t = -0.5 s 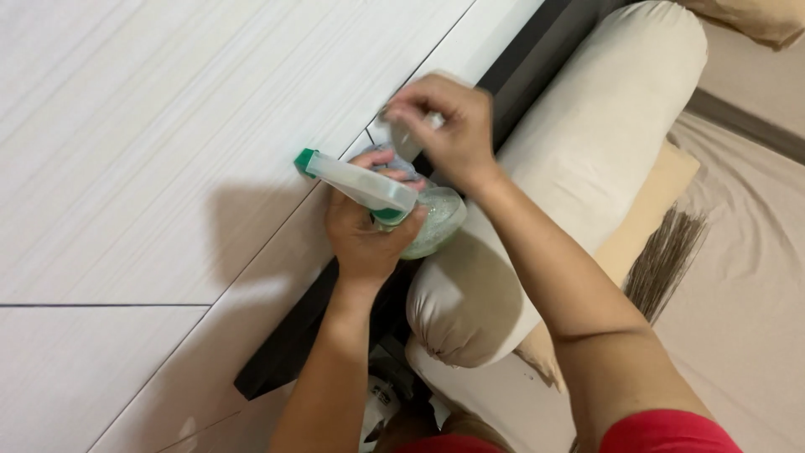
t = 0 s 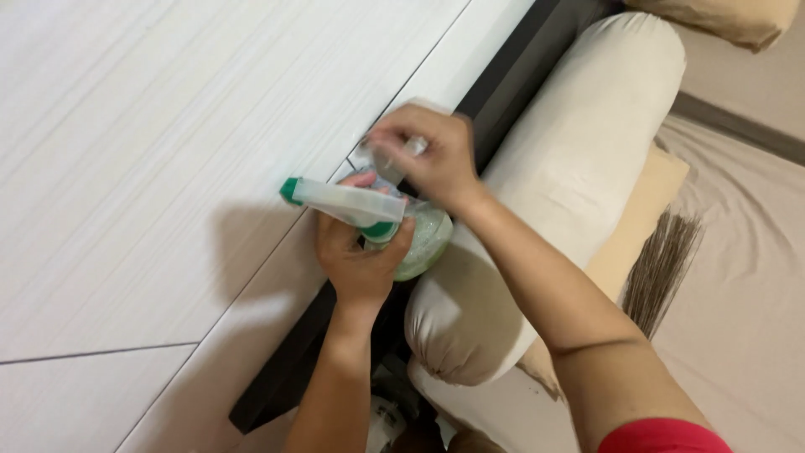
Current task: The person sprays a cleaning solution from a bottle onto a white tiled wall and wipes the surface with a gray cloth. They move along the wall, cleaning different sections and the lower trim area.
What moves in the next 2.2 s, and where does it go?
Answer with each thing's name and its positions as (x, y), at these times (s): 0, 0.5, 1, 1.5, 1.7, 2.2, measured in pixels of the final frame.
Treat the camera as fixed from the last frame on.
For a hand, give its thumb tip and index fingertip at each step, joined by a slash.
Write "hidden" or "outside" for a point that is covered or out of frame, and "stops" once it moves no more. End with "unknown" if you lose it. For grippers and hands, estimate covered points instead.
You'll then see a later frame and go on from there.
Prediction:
clear spray bottle with green nozzle: (384, 223) (372, 234) (379, 238) (385, 243) (391, 246) (393, 241)
gray cloth: (381, 184) (377, 192) (379, 196) (383, 200) (395, 202) (393, 200)
left hand: (417, 214)/(387, 188) (403, 233)/(378, 198) (407, 238)/(382, 204) (417, 251)/(388, 213) (423, 254)/(399, 218) (424, 248)/(400, 216)
right hand: (376, 127)/(382, 119) (438, 57)/(441, 50) (424, 81)/(424, 72) (431, 69)/(433, 59) (412, 96)/(414, 91) (411, 118)/(415, 112)

